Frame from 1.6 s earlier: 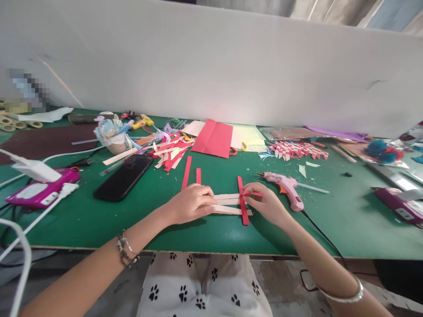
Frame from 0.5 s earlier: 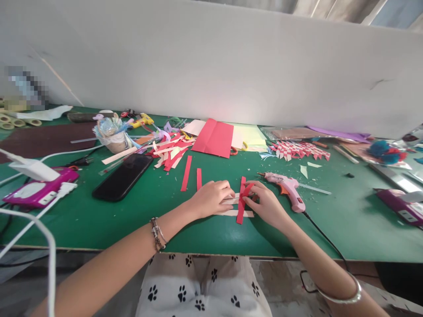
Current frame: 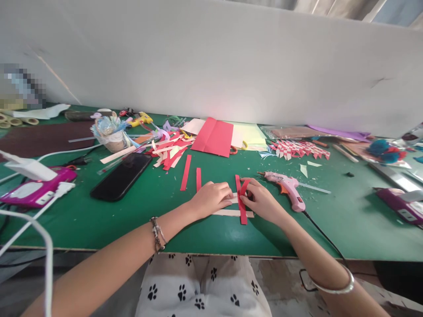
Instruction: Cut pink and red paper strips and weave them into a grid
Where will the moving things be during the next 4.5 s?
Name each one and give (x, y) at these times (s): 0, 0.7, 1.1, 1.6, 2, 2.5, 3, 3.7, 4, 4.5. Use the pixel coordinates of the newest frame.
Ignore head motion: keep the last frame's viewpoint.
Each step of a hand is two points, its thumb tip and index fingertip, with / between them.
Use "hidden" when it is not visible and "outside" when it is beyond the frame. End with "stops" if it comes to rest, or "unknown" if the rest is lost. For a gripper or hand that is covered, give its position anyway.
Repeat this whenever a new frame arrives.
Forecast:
folded red paper strip: (241, 200) (242, 200) (246, 203) (249, 206) (250, 208) (251, 207) (248, 205) (246, 205) (247, 206) (247, 209)
left hand: (234, 202)/(231, 201) (233, 201)/(236, 199) (232, 200)/(243, 200) (241, 194)/(240, 197) (231, 200)/(234, 206) (243, 203)/(239, 206) (244, 203)/(240, 205) (241, 199)/(240, 202) stops
right hand: (244, 196)/(245, 201) (243, 193)/(239, 186) (250, 196)/(248, 190) (253, 200)/(250, 193) (254, 200)/(252, 195) (254, 198)/(255, 200) (252, 195)/(245, 196) (251, 198)/(252, 201) (254, 201)/(255, 202) (255, 205)/(256, 207)

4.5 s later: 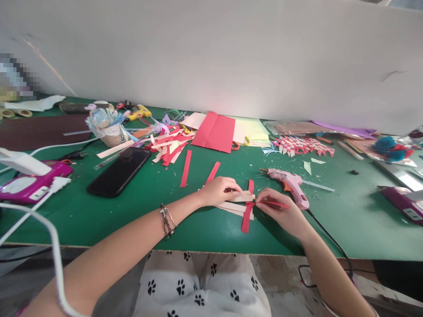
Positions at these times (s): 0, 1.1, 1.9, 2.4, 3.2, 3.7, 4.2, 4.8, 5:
left hand: (241, 194)/(243, 197) (244, 199)/(244, 201) (237, 196)/(234, 196) (238, 196)/(234, 198) (238, 188)/(241, 191) (238, 189)/(242, 191) (239, 206)/(241, 199) stops
right hand: (258, 203)/(258, 204) (251, 199)/(249, 200) (253, 199)/(247, 199) (253, 200)/(248, 200) (253, 200)/(249, 198) (254, 198)/(251, 199) (250, 197)/(248, 200) (246, 193)/(252, 200) (249, 194)/(254, 200)

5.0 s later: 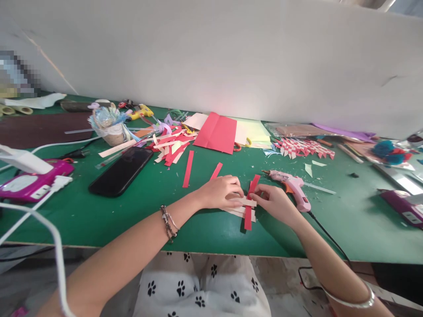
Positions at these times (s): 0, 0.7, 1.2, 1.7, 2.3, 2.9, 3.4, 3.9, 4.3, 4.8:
folded red paper strip: (250, 203) (250, 203) (242, 206) (240, 206) (233, 203) (221, 195) (217, 190) (211, 189) (213, 189) (210, 185)
pink paper strips looped on red strip: (231, 205) (229, 201) (226, 201) (226, 200) (227, 201) (226, 210) (225, 211) (225, 207) (227, 206) (220, 202)
left hand: (243, 205)/(242, 200) (251, 223)/(234, 185) (240, 222)/(229, 190) (237, 221)/(228, 190) (230, 222)/(230, 191) (221, 207)/(222, 183) (218, 206)/(221, 184) (214, 203)/(220, 188) (213, 210)/(219, 190) (203, 206)/(207, 190)
right hand: (251, 195)/(256, 201) (264, 194)/(251, 190) (253, 198)/(245, 198) (250, 200)/(250, 199) (241, 190)/(244, 197) (230, 188)/(234, 196) (222, 180)/(224, 184) (221, 175)/(222, 181) (220, 174)/(222, 178) (211, 209)/(212, 189)

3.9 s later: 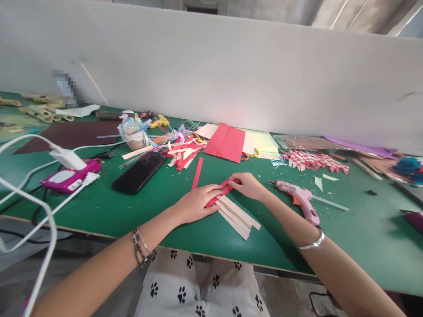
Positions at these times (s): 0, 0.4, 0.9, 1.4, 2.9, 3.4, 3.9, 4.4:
folded red paper strip: (219, 195) (220, 194) (218, 190) (221, 193) (226, 193) stops
left hand: (221, 207)/(227, 193) (219, 214)/(226, 195) (210, 209)/(214, 194) (207, 209)/(212, 203) (221, 210)/(223, 200) (219, 218)/(223, 210) (224, 215)/(224, 209) (221, 210)/(222, 213)
right hand: (229, 182)/(229, 187) (228, 180)/(230, 184) (218, 213)/(220, 194) (226, 216)/(220, 200) (231, 218)/(230, 205) (232, 217)/(231, 206) (232, 217)/(232, 206) (229, 216)/(228, 205)

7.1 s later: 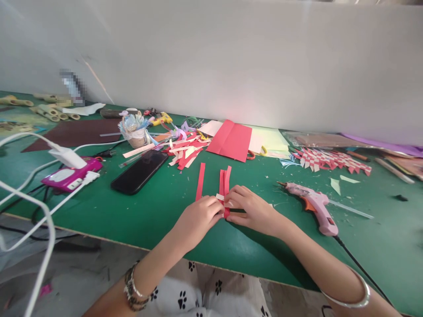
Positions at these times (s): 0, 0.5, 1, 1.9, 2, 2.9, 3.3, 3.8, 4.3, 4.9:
folded red paper strip: (226, 193) (227, 193) (226, 193) (227, 194) (227, 194) (224, 188) (224, 188) (227, 183) (229, 182) (232, 184)
pink paper strips looped on red strip: (238, 210) (239, 210) (239, 211) (240, 212) (240, 213) (237, 206) (237, 204) (236, 201) (237, 198) (239, 199)
left hand: (222, 214)/(225, 216) (231, 241)/(230, 220) (232, 247)/(229, 220) (237, 266)/(228, 221) (236, 265)/(228, 220) (158, 167)/(151, 153) (224, 175)/(229, 160) (224, 210)/(229, 190) (226, 202)/(229, 193) (230, 202)/(231, 196)
right hand: (227, 215)/(225, 207) (237, 210)/(235, 208) (234, 204)/(236, 210) (232, 206)/(237, 214) (232, 207)/(236, 215) (230, 202)/(237, 208) (232, 199)/(240, 206) (233, 196)/(235, 202) (236, 192)/(244, 203) (237, 195)/(248, 204)

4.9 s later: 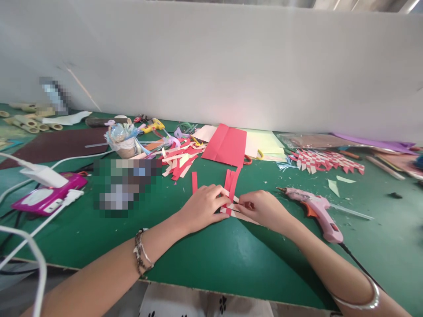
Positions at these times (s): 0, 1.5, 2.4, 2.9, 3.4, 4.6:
right hand: (237, 206)/(250, 215) (244, 204)/(242, 201) (241, 200)/(241, 204) (235, 204)/(233, 190) (240, 195)/(242, 205) (243, 200)/(246, 208)

